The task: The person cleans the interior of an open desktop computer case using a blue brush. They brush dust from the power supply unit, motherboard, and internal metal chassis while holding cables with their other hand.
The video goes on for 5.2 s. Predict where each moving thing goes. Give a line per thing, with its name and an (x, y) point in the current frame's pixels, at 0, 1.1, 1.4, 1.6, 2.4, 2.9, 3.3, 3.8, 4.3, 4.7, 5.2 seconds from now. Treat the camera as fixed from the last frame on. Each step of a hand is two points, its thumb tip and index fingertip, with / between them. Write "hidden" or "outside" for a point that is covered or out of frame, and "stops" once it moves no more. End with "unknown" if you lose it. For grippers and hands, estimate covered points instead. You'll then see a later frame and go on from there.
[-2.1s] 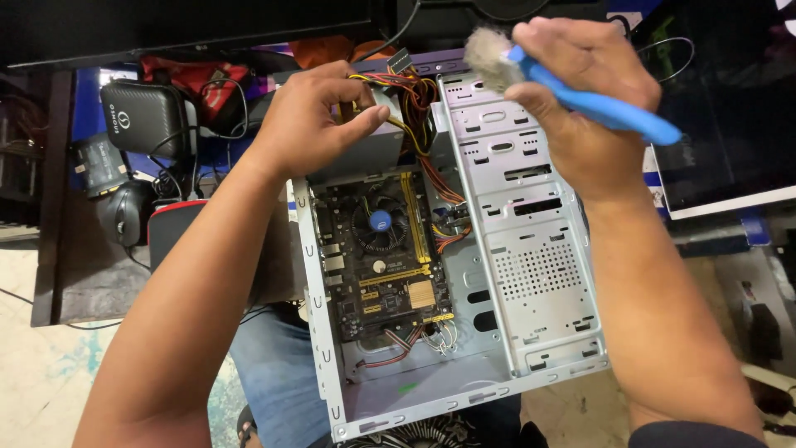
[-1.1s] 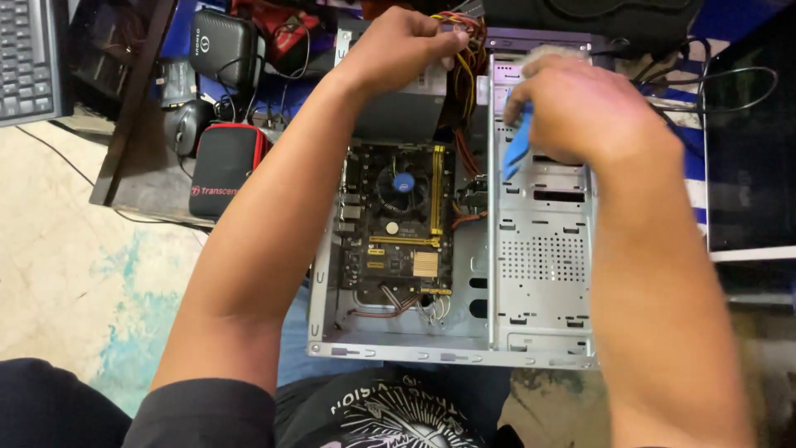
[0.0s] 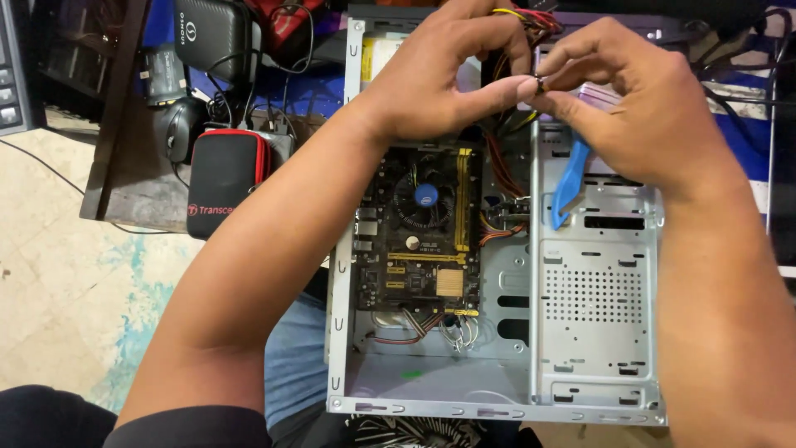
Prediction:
blue-handled paint brush: (581, 143) (581, 143) (581, 143) (581, 143) (591, 135) (590, 102) (709, 50) (643, 48) (736, 31) (720, 41) (583, 66)
bundle of red, yellow and black power cables: (522, 50) (513, 77) (512, 76) (520, 65) (524, 50) (523, 34) (521, 29) (534, 24) (510, 16) (508, 17) (495, 20)
left hand: (532, 88)/(511, 81) (517, 72)/(507, 77) (518, 64)/(509, 69) (532, 77)/(510, 88) (534, 110)/(508, 89) (533, 82)/(519, 72) (517, 79)/(525, 59) (545, 57)/(517, 51) (497, 1)/(459, 21) outside/(445, 24) outside/(467, 5)
right hand: (531, 104)/(547, 75) (529, 107)/(539, 85) (535, 100)/(545, 74) (539, 86)/(558, 66) (629, 175)/(574, 134) (605, 142)/(580, 123) (752, 20)/(778, 10) (637, 33)/(667, 30) (719, 14)/(761, 2) (712, 16)/(707, 20) (596, 96)/(615, 31)

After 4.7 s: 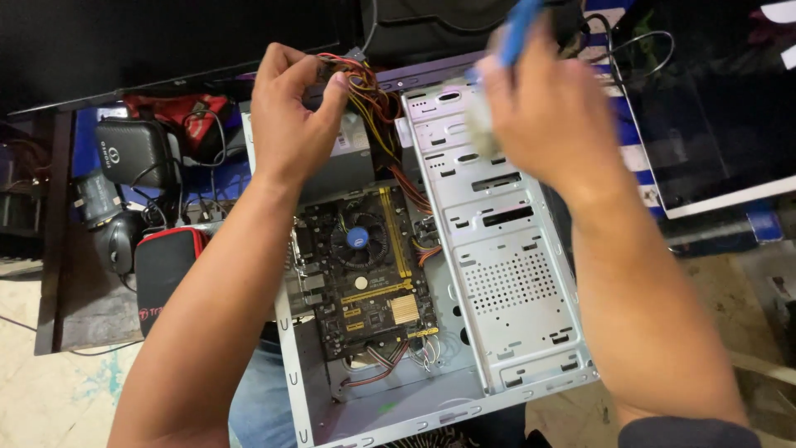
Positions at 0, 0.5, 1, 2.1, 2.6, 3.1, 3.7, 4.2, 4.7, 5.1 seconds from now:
blue-handled paint brush: (504, 68) (427, 109) (490, 94) (463, 22) (514, 41) (538, 47) (415, 89) (479, 56) (484, 94) (460, 119)
left hand: (340, 77)/(314, 102) (338, 76)/(331, 82) (340, 76)/(329, 85) (355, 96)/(341, 106) (356, 92)/(343, 101) (354, 95)/(341, 106) (350, 91)/(338, 100) (351, 89)/(338, 103) (351, 85)/(341, 97) (354, 86)/(330, 108)
right hand: (493, 53)/(498, 54) (444, 126)/(436, 78) (460, 72)/(454, 62) (483, 11)/(490, 12) (526, 17)/(535, 17) (542, 19)/(555, 1) (421, 74)/(433, 82) (509, 23)/(514, 32) (476, 87)/(503, 94) (450, 88)/(463, 109)

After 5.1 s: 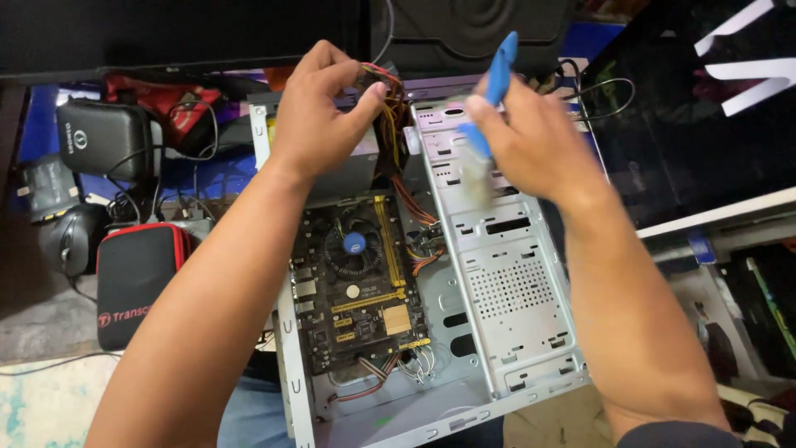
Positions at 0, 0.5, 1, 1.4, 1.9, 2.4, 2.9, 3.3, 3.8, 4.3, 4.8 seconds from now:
blue-handled paint brush: (485, 124) (508, 99) (547, 70) (547, 70) (515, 79) (511, 60) (486, 71) (531, 93) (524, 99) (516, 109) (539, 88)
right hand: (473, 97)/(480, 120) (514, 67)/(504, 82) (548, 50)/(560, 43) (551, 46)/(552, 44) (505, 102)/(508, 87) (518, 44)/(517, 58) (491, 58)/(487, 48) (526, 59)/(551, 69) (511, 85)/(537, 99) (502, 92)/(522, 108) (529, 63)/(553, 61)

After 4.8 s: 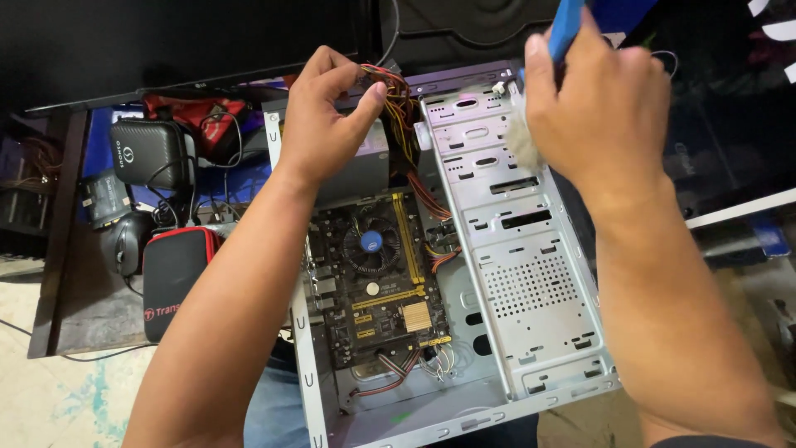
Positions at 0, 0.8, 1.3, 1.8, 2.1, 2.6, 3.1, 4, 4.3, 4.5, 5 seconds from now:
blue-handled paint brush: (551, 68) (543, 48) (507, 50) (444, 93) (479, 60) (467, 101) (514, 79) (516, 23) (481, 81) (505, 41) (449, 94)
right hand: (537, 43)/(566, 38) (537, 25)/(550, 34) (499, 39)/(501, 43) (438, 96)/(438, 95) (480, 46)/(473, 50) (453, 83)/(457, 110) (515, 40)/(502, 69) (515, 20)/outside (477, 47)/(462, 85) (508, 27)/(493, 25) (441, 92)/(448, 108)

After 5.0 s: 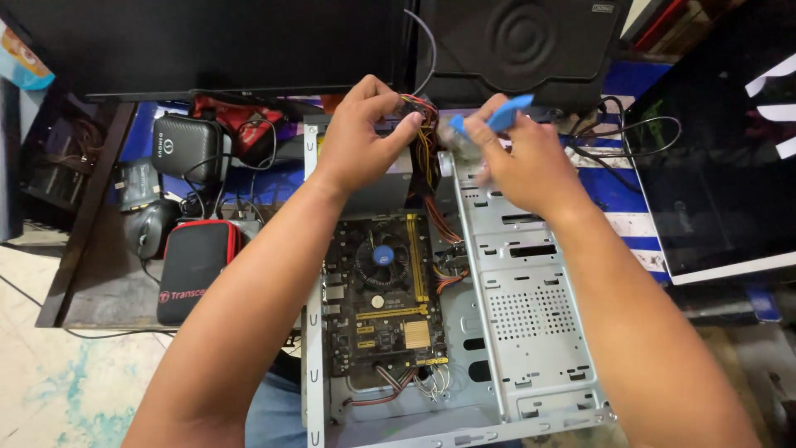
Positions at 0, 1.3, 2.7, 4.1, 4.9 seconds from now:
blue-handled paint brush: (476, 127) (492, 164) (494, 122) (541, 128) (537, 138)
bundle of red, yellow and black power cables: (420, 117) (425, 118) (434, 136) (430, 129) (427, 128)
left hand: (417, 115)/(397, 129) (419, 116)/(401, 132) (427, 128)/(401, 140) stops
right hand: (470, 124)/(474, 139) (464, 138)/(490, 170) (488, 108)/(485, 122) (541, 85)/(554, 140) (528, 98)/(521, 132)

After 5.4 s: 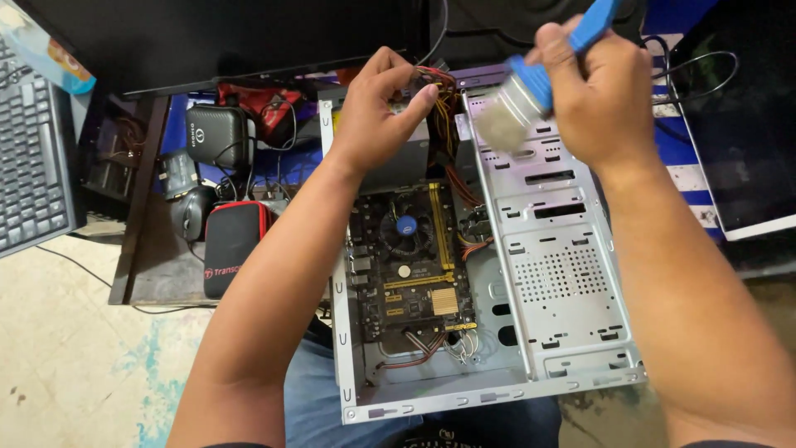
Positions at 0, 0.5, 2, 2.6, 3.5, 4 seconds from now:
blue-handled paint brush: (545, 75) (531, 99) (523, 123) (501, 122) (522, 129) (538, 134)
left hand: (433, 87)/(413, 102) (426, 97)/(428, 88) (436, 96)/(417, 101) (436, 101)/(420, 105) (435, 96)/(404, 113) (437, 98)/(423, 105)
right hand: (545, 27)/(535, 67) (511, 79)/(556, 110) (518, 106)/(505, 118) (479, 125)/(483, 124) (518, 148)/(511, 121) (508, 152)/(496, 142)

